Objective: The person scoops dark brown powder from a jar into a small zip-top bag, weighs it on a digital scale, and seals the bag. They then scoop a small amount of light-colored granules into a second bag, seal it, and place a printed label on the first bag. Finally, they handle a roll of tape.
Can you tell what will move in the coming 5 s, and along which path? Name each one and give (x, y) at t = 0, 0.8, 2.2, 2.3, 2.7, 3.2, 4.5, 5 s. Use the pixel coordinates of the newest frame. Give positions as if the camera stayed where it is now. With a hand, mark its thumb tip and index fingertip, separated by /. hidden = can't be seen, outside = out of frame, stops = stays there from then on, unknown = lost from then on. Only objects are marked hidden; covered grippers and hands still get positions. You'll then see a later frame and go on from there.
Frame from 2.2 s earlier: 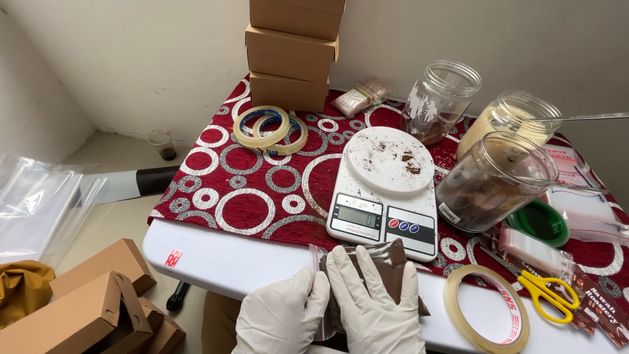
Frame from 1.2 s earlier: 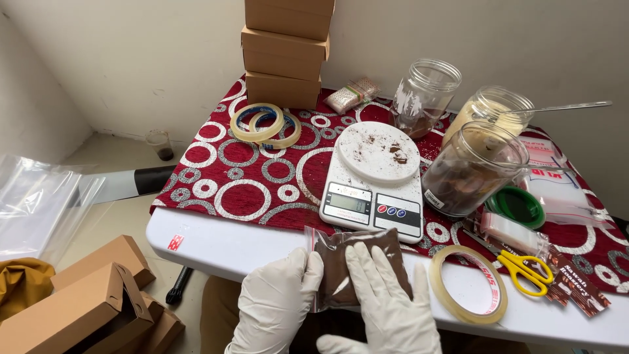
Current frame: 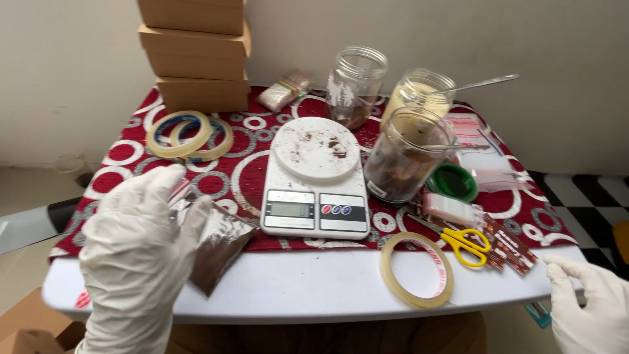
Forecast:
zip-top bag of brown powder: (208, 239) (189, 218) stops
pack of small zip-top bags: (453, 211) (480, 195) (398, 239) (397, 240) (390, 224) hidden (388, 215) (389, 210)
left hand: (204, 195)/(171, 166) (409, 223)/(411, 212) (416, 235)/(400, 210) (415, 234)/(397, 215) (400, 229)/(392, 199) (382, 207)/(374, 214) (388, 225)/(388, 183) (389, 219)/(387, 183)
right hand: (557, 267)/(555, 257) (507, 196)/(506, 198) (417, 247)/(415, 228) (419, 243)/(415, 230) (409, 235)/(410, 220) (386, 233)/(380, 231) (417, 214)/(409, 208) (431, 198)/(406, 215)

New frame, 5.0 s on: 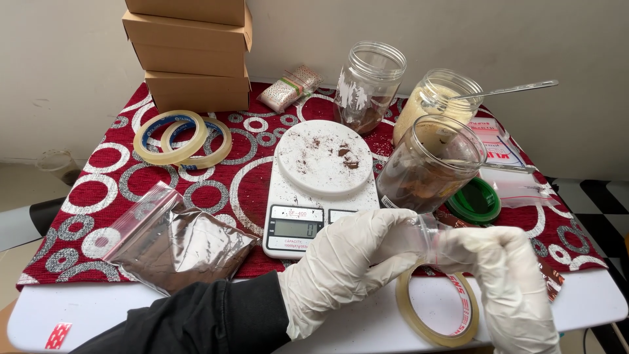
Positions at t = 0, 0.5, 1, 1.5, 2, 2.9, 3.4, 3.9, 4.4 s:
pack of small zip-top bags: (408, 241) (415, 263) (481, 222) stops
tiny clear zip-top bag: (444, 244) (453, 243) (519, 237) (362, 146) (368, 177) (369, 184) (370, 185) (374, 182) (378, 177)
left hand: (414, 261)/(412, 217) (428, 301)/(428, 221) (429, 283)/(421, 206) (351, 143)/(354, 145) (374, 176)/(354, 174) (367, 181)/(367, 179) (366, 184)/(367, 175) (369, 182)/(368, 176) (374, 172)/(365, 174)
right hand: (460, 233)/(428, 247) (455, 259)/(447, 246) (556, 240)/(555, 238) (350, 192)/(355, 188) (375, 188)/(373, 171) (368, 197)/(368, 187) (377, 188)/(378, 181) (380, 185)/(380, 176) (374, 192)/(372, 181)

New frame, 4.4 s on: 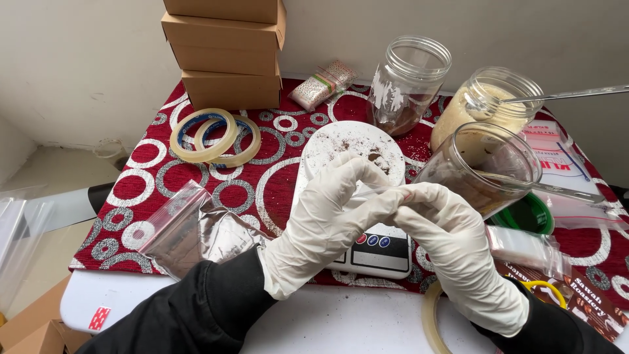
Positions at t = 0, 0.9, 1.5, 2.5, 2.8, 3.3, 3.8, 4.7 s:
left hand: (397, 195)/(388, 195) (400, 205)/(400, 195) (397, 204)/(399, 202) (397, 211)/(393, 211) (398, 210)/(395, 208) (395, 207)/(393, 200) (389, 197)/(388, 197) (396, 206)/(395, 204)
right hand: (398, 212)/(397, 198) (408, 203)/(409, 207) (410, 204)/(407, 204) (400, 194)/(396, 203) (395, 195)/(394, 197) (399, 201)/(403, 198) (403, 203)/(400, 205) (401, 207)/(407, 205)

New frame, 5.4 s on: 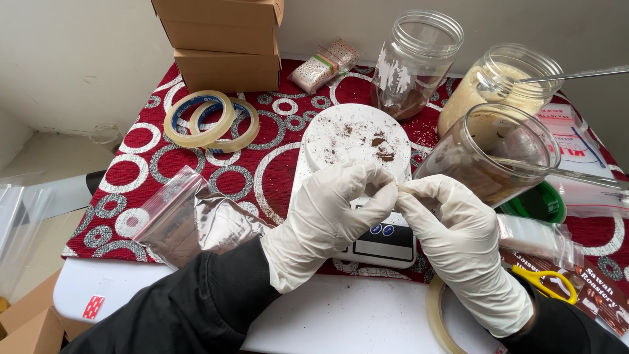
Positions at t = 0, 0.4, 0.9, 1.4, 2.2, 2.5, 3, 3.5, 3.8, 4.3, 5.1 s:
tiny clear zip-top bag: (397, 194) (396, 196) (410, 201) (405, 202) (403, 176) (402, 163) (449, 69) outside (542, 1) (536, 30) (532, 52)
metal measuring spoon: (560, 78) (560, 78) (560, 78) (560, 78) (560, 78) (560, 78) (587, 72) (600, 56) outside outside outside
left hand: (389, 187)/(390, 188) (394, 199)/(384, 192) (402, 206)/(433, 164) (412, 196)/(411, 178) (403, 211)/(420, 185) (403, 156)/(396, 145) (494, 90)/(475, 65) outside (582, 3)/outside (569, 35)/(549, 22) (546, 68)/(533, 48)
right hand: (403, 196)/(404, 188) (404, 199)/(404, 194) (421, 195)/(422, 194) (410, 193)/(411, 195) (397, 202)/(397, 198) (439, 231)/(432, 183) (616, 52)/(606, 70) (625, 29)/(581, 53) outside outside outside

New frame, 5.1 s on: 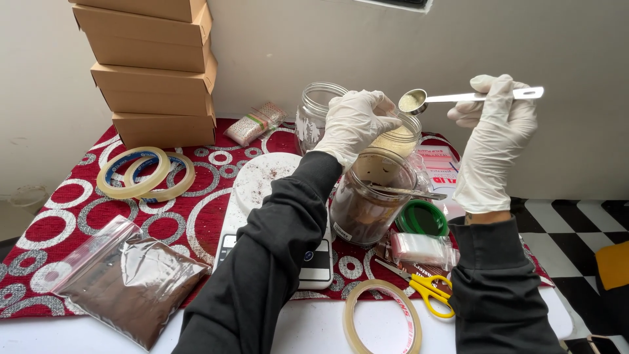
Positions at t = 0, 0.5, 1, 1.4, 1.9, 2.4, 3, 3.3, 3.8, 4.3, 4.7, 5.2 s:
metal measuring spoon: (469, 97) (454, 99) (452, 100) (451, 100) (472, 101) (461, 97) (455, 98) (447, 110) (423, 122) stops
left hand: (401, 123)/(392, 111) (402, 123)/(389, 113) (404, 122)/(388, 113) (403, 122)/(390, 117) (400, 108)/(393, 107) (401, 121)/(389, 112) (399, 121)/(388, 118) (403, 116)/(394, 111) (406, 99)/(389, 104) (409, 96)/(397, 100) (394, 106)/(394, 105) (392, 113)/(393, 111)
right hand: (510, 80)/(481, 84) (484, 83)/(466, 86) (480, 85)/(464, 89) (477, 84)/(462, 89) (512, 80)/(488, 89) (495, 84)/(476, 87) (480, 86)/(468, 90) (469, 89)/(447, 100) (425, 103)/(427, 105) (401, 112)/(405, 116) (404, 115)/(404, 114) (400, 114)/(406, 118)

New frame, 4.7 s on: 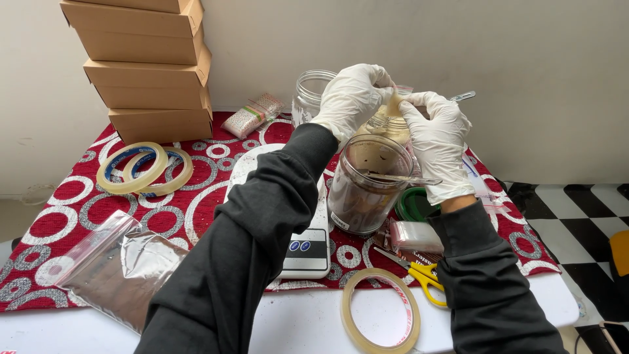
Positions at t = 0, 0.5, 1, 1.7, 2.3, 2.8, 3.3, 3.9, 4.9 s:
zip-top bag of brown powder: (125, 272) (125, 272) (125, 272) (125, 272) (125, 272) (125, 272) (125, 272) (125, 272) (98, 278)
tiny clear zip-top bag: (395, 101) (390, 107) (442, 76) (263, 205) (267, 220) (253, 189) (227, 194) (238, 197) (244, 202)
left hand: (391, 92)/(391, 91) (389, 99)/(390, 98) (432, 65)/(435, 58) (264, 196)/(255, 201) (262, 214)/(262, 208) (163, 134)/(172, 129) (167, 145)/(175, 152) (207, 158)/(205, 131) (208, 331)/(158, 278)
right hand: (401, 101)/(401, 100) (396, 100)/(404, 104) (471, 52)/(467, 59) (279, 192)/(280, 188) (276, 200)/(279, 202) (258, 190)/(254, 181) (253, 178)/(248, 169) (245, 196)/(235, 187) (253, 199)/(245, 194)

